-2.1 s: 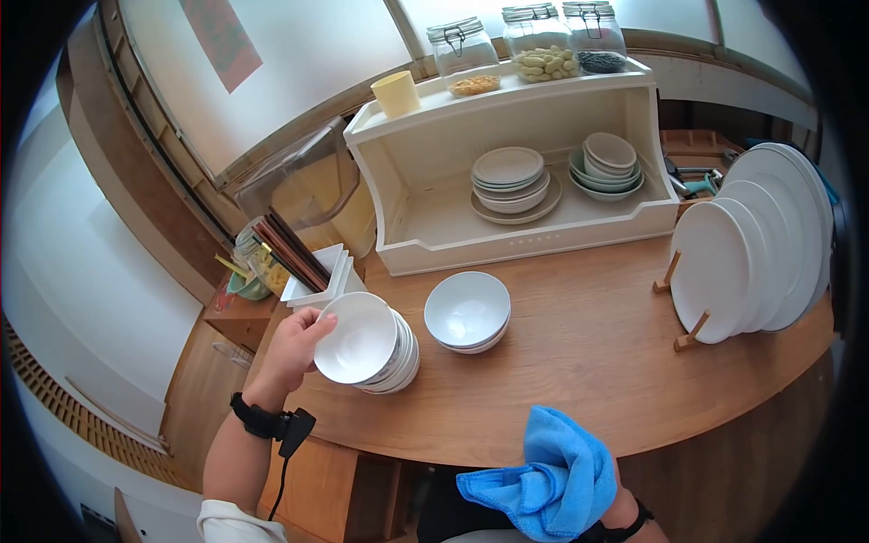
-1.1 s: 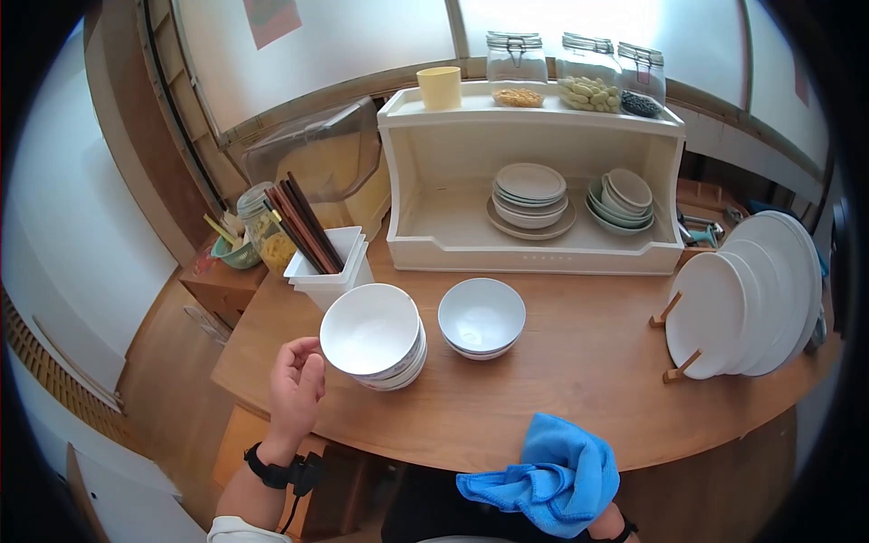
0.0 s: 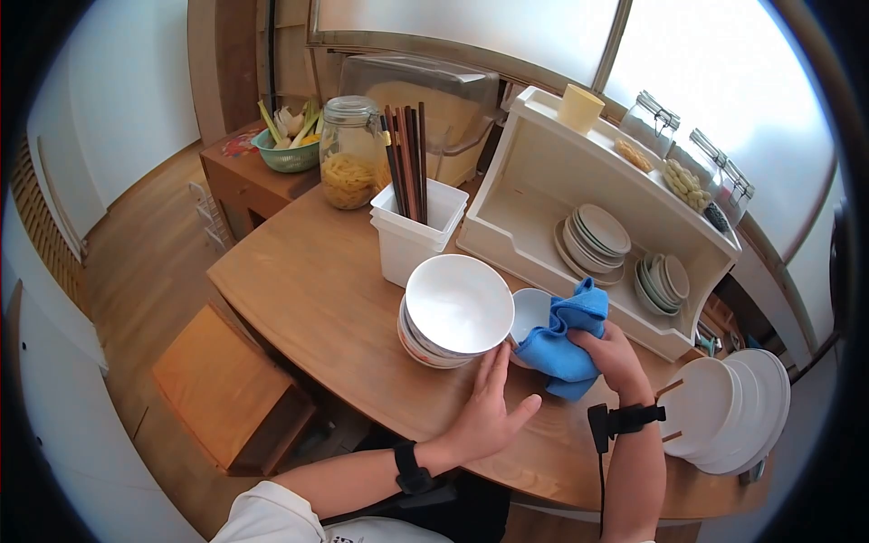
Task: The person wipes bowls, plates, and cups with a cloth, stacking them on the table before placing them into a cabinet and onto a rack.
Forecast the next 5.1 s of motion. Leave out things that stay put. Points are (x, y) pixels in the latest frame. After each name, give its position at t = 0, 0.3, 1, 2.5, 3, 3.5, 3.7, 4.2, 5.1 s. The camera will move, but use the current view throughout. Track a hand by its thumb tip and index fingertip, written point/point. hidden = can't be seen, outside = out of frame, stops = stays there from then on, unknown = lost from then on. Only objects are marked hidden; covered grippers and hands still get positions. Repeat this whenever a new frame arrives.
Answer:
blue cloth: (566, 342) (570, 354) (636, 440) (642, 499) (638, 468) (604, 480) (605, 512) (619, 495) (564, 520)
pale bowl with pink and yellow flowers: (530, 315) (537, 325) (592, 395) (585, 511) (590, 515) (569, 512) (564, 534) (555, 523) (435, 261)
white bowl with gray motif: (519, 360) (521, 365) (587, 402) stops
left hand: (536, 400)/(503, 342) (533, 396)/(512, 346) (582, 371)/(571, 365) (573, 540)/(613, 503) outside/(595, 525) (536, 542)/(562, 518) outside outside/(559, 521) (425, 231)/(424, 229)
right hand: (571, 333)/(568, 320) (577, 347)/(571, 331) (647, 435)/(653, 415) (614, 492)/(639, 460) (596, 511)/(624, 453) (556, 501)/(558, 461) (556, 525)/(570, 480) (573, 519)/(579, 475) (536, 528)/(544, 494)

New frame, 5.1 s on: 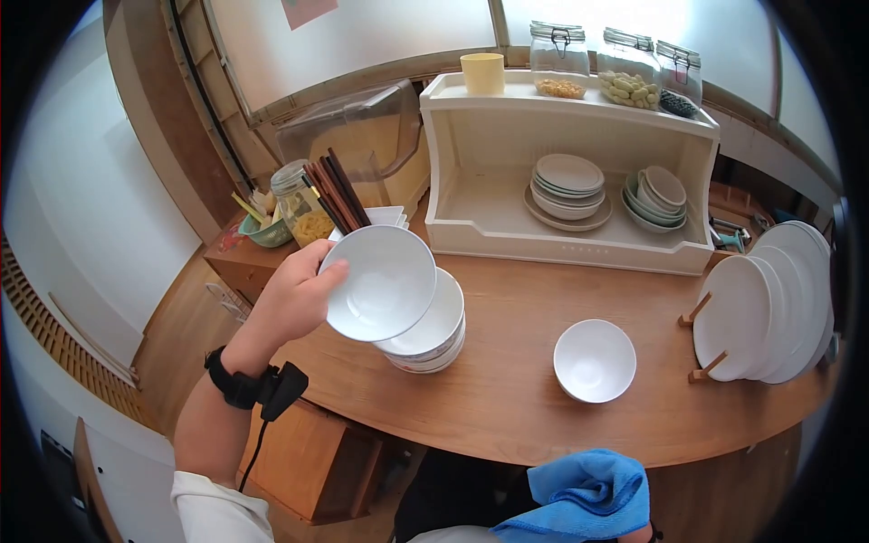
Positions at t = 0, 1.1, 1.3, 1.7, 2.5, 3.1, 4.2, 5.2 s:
blue cloth: (584, 498) (596, 494) (599, 496) (686, 417) (641, 416) (645, 417) (612, 436) (542, 531)
white bowl with blue pattern: (437, 318) (437, 318) (437, 318) (444, 345) (437, 278) hidden hidden (541, 374)
pale bowl with pink and yellow flowers: (379, 282) (407, 300) (405, 298) (408, 301) (375, 259) (505, 423) (515, 401) (553, 331)
white bowl with gray motif: (595, 361) (595, 361) (595, 361) (595, 361) (595, 361) (595, 361) (607, 354) (529, 459)
left hand: (345, 263)/(352, 260) (379, 284)/(382, 291) (381, 281)/(381, 289) (387, 273)/(387, 276) (356, 237)/(365, 246) (486, 391)/(468, 395) (491, 401)/(493, 390) (487, 429)/(529, 411)
right hand: (551, 512)/(558, 474) (568, 511)/(573, 473) (572, 506)/(577, 478) (670, 417)/(704, 378) (646, 410)/(670, 372) (651, 412)/(672, 375) (626, 426)/(624, 391) (573, 518)/(560, 497)

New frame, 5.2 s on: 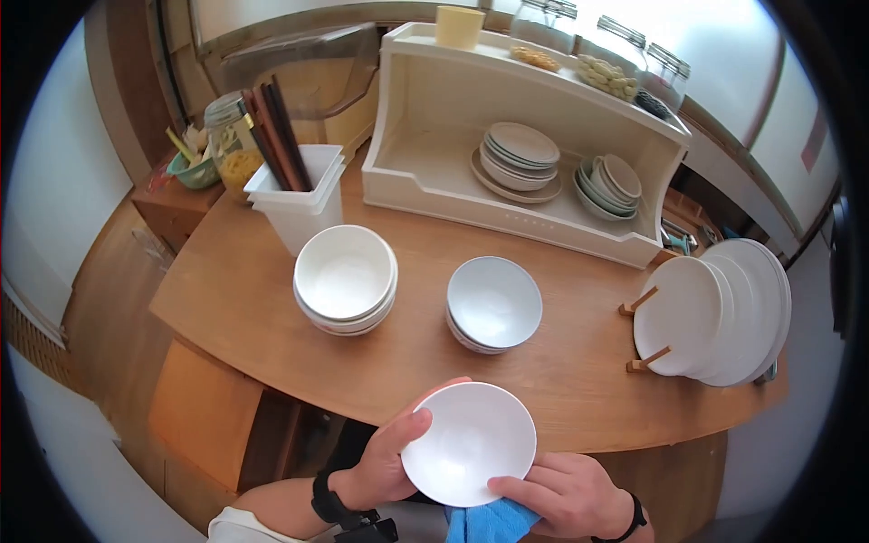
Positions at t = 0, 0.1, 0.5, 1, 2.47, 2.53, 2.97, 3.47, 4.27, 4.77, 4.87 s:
blue cloth: (489, 523) (495, 517) (476, 491) (481, 518) (546, 485) (578, 468) (576, 477) (584, 438) (566, 475) (548, 472) (560, 468)
white bowl with gray motif: (468, 443) (459, 433) (453, 444) (484, 467) (476, 506) (514, 506) (514, 510) (518, 492) (517, 514) (483, 498) (491, 481)
left hand: (424, 409)/(466, 388) (407, 403)/(450, 378) (464, 511)/(441, 428) (472, 530)/(497, 444) outside outside outside outside/(487, 516) outside (452, 535)/(466, 505) (475, 494)/(494, 454)
right hand: (521, 507)/(507, 487) (523, 503)/(510, 479) (460, 463)/(472, 437) (457, 508)/(455, 477) (522, 476)/(540, 453) (521, 476)/(538, 449) (537, 493)/(557, 472) (535, 454)/(490, 452) (486, 454)/(479, 433) (494, 472)/(514, 433) (506, 466)/(501, 424)

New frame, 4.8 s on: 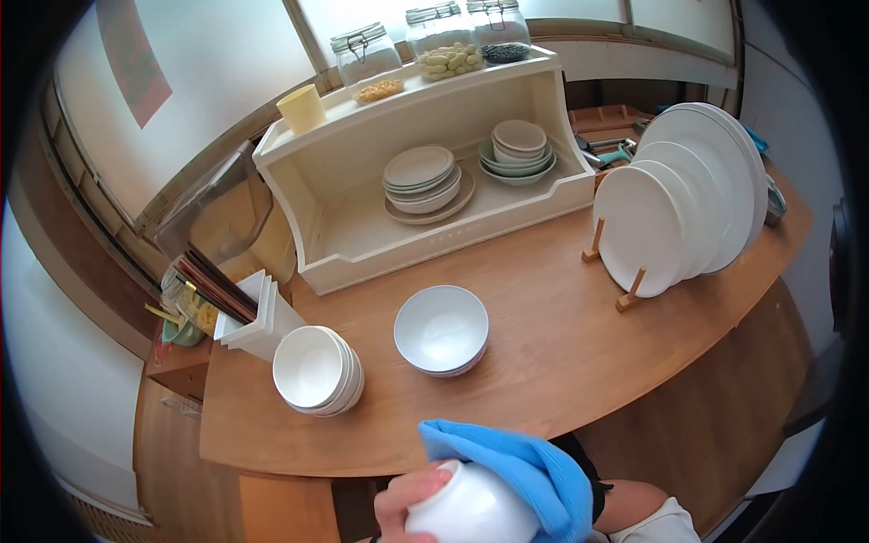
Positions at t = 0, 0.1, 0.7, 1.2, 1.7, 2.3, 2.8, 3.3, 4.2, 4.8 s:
blue cloth: (530, 464) (531, 459) (583, 356) (557, 322) (520, 322) (545, 329) stops
white bowl with gray motif: (472, 508) (464, 492) (438, 314) (441, 317) (444, 322) (394, 367) stops
stack of small white bowls: (316, 369) (316, 369) (316, 369) (316, 369) (316, 369) (316, 369) (290, 351) (428, 299) stops
left hand: outside/(427, 520) (438, 509)/(431, 473) (402, 293)/(395, 275) (414, 302)/(406, 291) (411, 307)/(401, 306) (263, 397)/(275, 382) (258, 371)/(279, 353) (377, 294)/(405, 293) (384, 286)/(401, 300) (361, 293)/(387, 273)
right hand: (481, 481)/(480, 442) (478, 475)/(462, 438) (606, 358)/(634, 296) (601, 315)/(601, 264) (553, 304)/(555, 296) (296, 331)/(312, 295) (287, 325)/(308, 308) (437, 269)/(434, 260) (443, 266)/(452, 272) (440, 263)/(456, 272)

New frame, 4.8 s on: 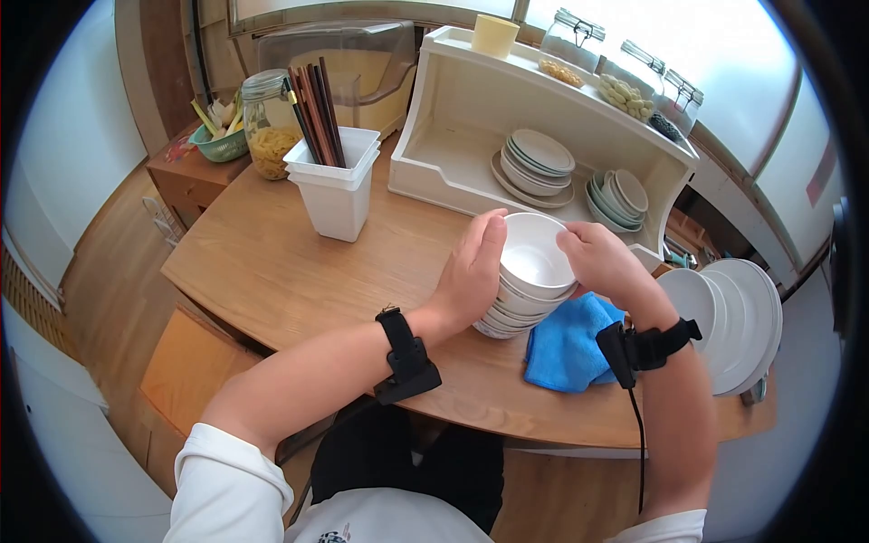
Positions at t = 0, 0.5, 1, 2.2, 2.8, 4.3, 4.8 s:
stack of small white bowls: (532, 265) (530, 267) (521, 181) (467, 124) stops
stack of plates and dishes: (532, 181) (532, 181) (532, 181) (532, 181) (532, 181) (539, 185) (540, 196)
left hand: (494, 217)/(505, 215) (472, 263)/(483, 274) (468, 180)/(482, 200) (435, 118)/(443, 130) (434, 111)/(444, 120) (527, 141)/(501, 154) (529, 143)/(502, 150)
right hand: (560, 240)/(556, 255) (594, 247)/(538, 268) (574, 160)/(522, 189) (498, 106)/(471, 130) (486, 107)/(486, 121) (570, 153)/(581, 173) (573, 157)/(566, 172)

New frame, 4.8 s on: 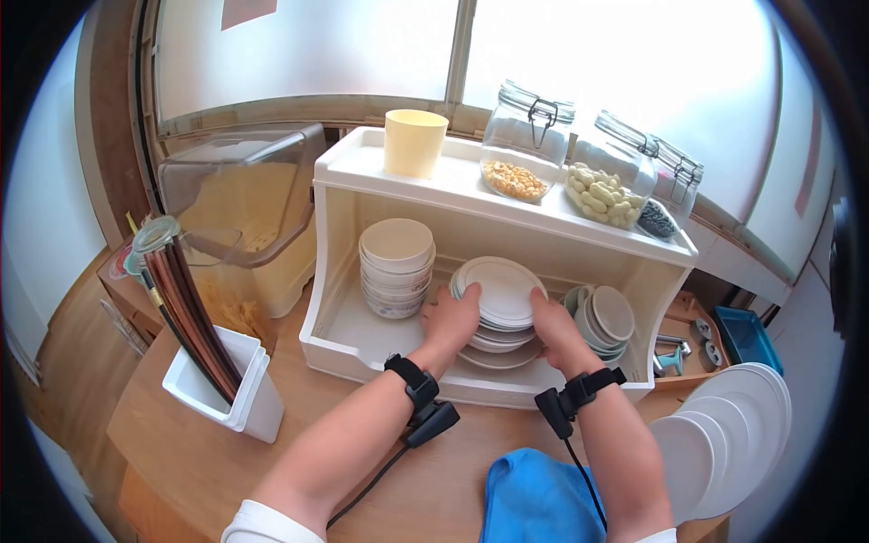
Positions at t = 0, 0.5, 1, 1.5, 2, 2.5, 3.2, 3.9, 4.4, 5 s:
blue cloth: (540, 500) (540, 500) (540, 500) (540, 500) (536, 505) outside outside outside outside outside
stack of plates and dishes: (498, 337) (474, 454) outside (428, 521) stops
small white plate: (500, 291) (484, 396) outside (430, 522) (424, 514) outside outside outside hidden hidden
left hand: (476, 286)/(445, 289) (421, 376)/(409, 349) (334, 519)/(343, 487) (374, 490)/(384, 466) (385, 501)/(396, 476) outside/(374, 539) unknown
right hand: (537, 289)/(529, 301) (551, 400)/(535, 378) outside/(436, 533) outside/(483, 531) (551, 542)/(570, 511) outside outside outside outside outside

